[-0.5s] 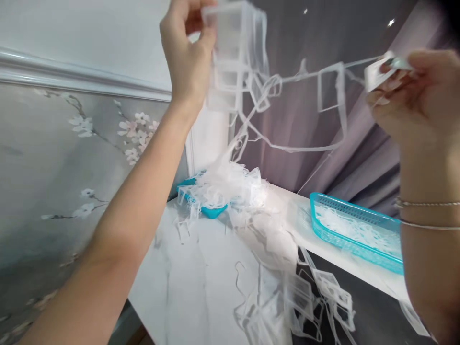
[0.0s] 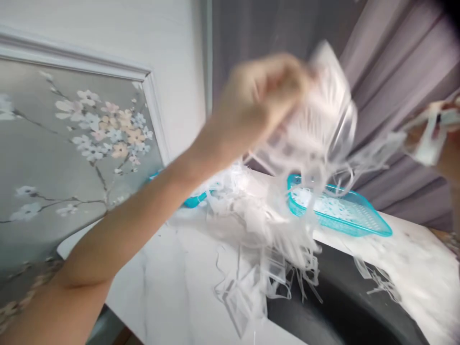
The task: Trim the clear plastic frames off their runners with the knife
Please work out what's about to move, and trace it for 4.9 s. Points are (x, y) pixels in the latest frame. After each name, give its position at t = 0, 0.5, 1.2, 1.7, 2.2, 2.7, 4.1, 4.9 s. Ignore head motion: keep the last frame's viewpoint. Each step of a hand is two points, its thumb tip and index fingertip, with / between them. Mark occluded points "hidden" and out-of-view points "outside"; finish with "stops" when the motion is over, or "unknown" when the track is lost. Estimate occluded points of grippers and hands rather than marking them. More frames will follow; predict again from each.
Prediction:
white-handled craft knife: (379, 168) (427, 308) (360, 280) (422, 281) outside outside outside outside
bunch of clear plastic frames on runners: (316, 120) (311, 273) (312, 270) (353, 312) (379, 301) (381, 291) (384, 290) (378, 289)

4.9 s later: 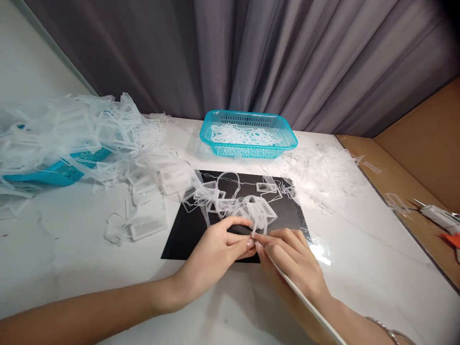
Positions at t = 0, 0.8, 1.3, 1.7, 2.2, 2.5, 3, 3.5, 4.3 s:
white-handled craft knife: (305, 302) (382, 255) (391, 226) (322, 226) (349, 225) (347, 238) (350, 251) (345, 252) (349, 204)
left hand: (256, 239)/(254, 226) (249, 226)/(244, 212) (239, 227)/(244, 222) (269, 255)/(263, 255) (268, 246)/(259, 245) (266, 244)/(264, 252) (264, 237)/(261, 250) (261, 237)/(254, 249) (248, 245)/(243, 253)
right hand: (265, 248)/(262, 266) (299, 217)/(297, 225) (309, 204)/(305, 213) (277, 222)/(286, 238) (285, 221)/(290, 238) (282, 237)/(290, 255) (283, 237)/(275, 247) (278, 237)/(275, 249) (305, 200)/(313, 215)

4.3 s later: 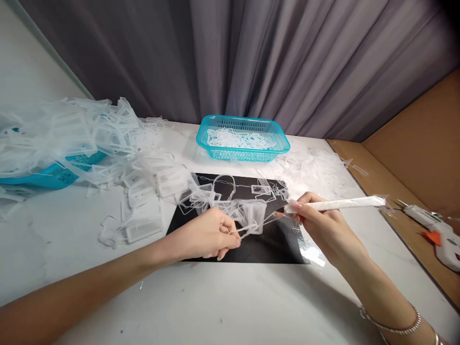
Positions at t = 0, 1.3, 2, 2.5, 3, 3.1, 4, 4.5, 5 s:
white-handled craft knife: (334, 204) (323, 235) (334, 260) (340, 223) (350, 218) (350, 212) (320, 211) (338, 203) (342, 211)
bunch of clear plastic frames on runners: (248, 216) (247, 214) (248, 213) (252, 213) (258, 214) (258, 214) (260, 219) (265, 219) (260, 227)
single clear plastic frame: (243, 231) (243, 230) (246, 235) (244, 243) (234, 223) (241, 157) hidden hidden hidden
left hand: (242, 245)/(238, 253) (253, 238)/(256, 251) (255, 245)/(257, 258) (256, 255)/(256, 268) (248, 203)/(258, 211) (247, 169)/(255, 171) (260, 214)/(262, 203) (259, 207)/(254, 212) (269, 205)/(264, 204)
right hand: (295, 201)/(303, 216) (269, 231)/(275, 247) (273, 227)/(270, 237) (285, 209)/(285, 221) (292, 203)/(290, 216) (294, 200)/(292, 212) (281, 215)/(287, 228) (294, 214)/(304, 225) (293, 220)/(292, 229)

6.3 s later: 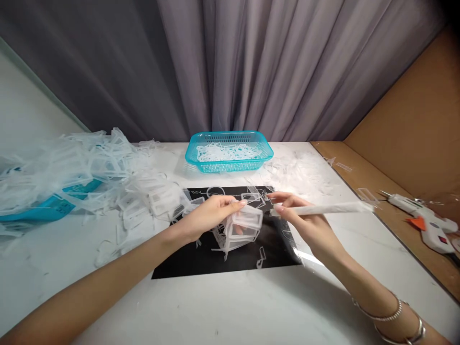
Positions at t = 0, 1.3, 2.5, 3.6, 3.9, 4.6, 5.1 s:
white-handled craft knife: (320, 209) (302, 227) (368, 231) (305, 216) (312, 222) (320, 250) (313, 264)
bunch of clear plastic frames on runners: (241, 227) (239, 227) (247, 241) (248, 243) (246, 242) stops
left hand: (247, 202)/(243, 218) (246, 207)/(241, 213) (253, 217)/(252, 227) (258, 242)/(255, 226) (256, 236)/(251, 224) (254, 226)/(245, 216) (256, 230)/(248, 227)
right hand: (277, 209)/(285, 222) (267, 244)/(281, 255) (307, 220)/(307, 235) (267, 223)/(275, 235) (266, 226)/(269, 239) (268, 225)/(269, 238) (272, 222)/(267, 234)

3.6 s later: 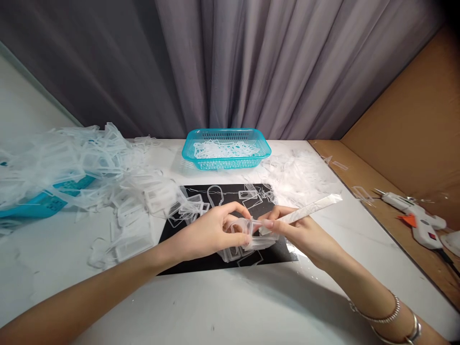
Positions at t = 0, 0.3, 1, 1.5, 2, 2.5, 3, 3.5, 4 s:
white-handled craft knife: (302, 213) (308, 219) (315, 246) (309, 259) (336, 216) (332, 194) (296, 206) (313, 200) (307, 209)
bunch of clear plastic frames on runners: (244, 240) (242, 239) (240, 238) (240, 239) (240, 235) (241, 234) (244, 246) (248, 250) (246, 251)
left hand: (254, 239)/(252, 223) (253, 233)/(248, 221) (251, 223)/(242, 213) (253, 226)/(244, 224) (250, 223)/(247, 224) (248, 229)/(246, 229) (266, 245)/(261, 251) (264, 259)/(257, 269) (263, 253)/(258, 268)
right hand: (264, 220)/(271, 232) (263, 223)/(265, 236) (265, 222)/(266, 234) (269, 219)/(264, 231) (290, 198)/(290, 206) (287, 194)/(290, 205) (269, 207)/(276, 214) (279, 199)/(284, 210) (266, 209)/(269, 218)

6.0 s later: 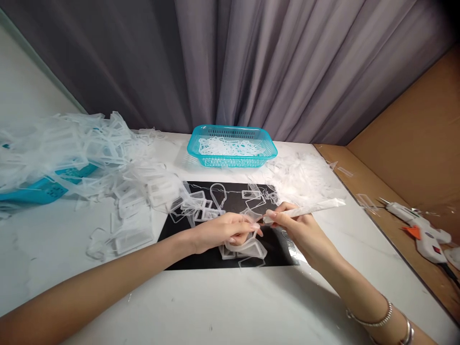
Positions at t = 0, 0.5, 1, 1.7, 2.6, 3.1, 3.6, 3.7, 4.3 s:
white-handled craft knife: (305, 209) (300, 211) (305, 214) (315, 224) (347, 224) (348, 216) (346, 212) (346, 207) (313, 223)
left hand: (262, 227)/(247, 245) (257, 227)/(263, 242) (260, 228)/(263, 247) (257, 226)/(260, 240) (257, 216)/(262, 230) (252, 228)/(260, 206) (254, 226)/(258, 199) (254, 224)/(256, 198) (262, 227)/(257, 198)
right hand: (270, 211)/(279, 224) (272, 210)/(278, 220) (269, 214)/(274, 227) (269, 217)/(272, 232) (294, 202)/(295, 212) (298, 202)/(296, 210) (295, 205)/(299, 219) (297, 203)/(304, 219) (268, 219)/(273, 236)

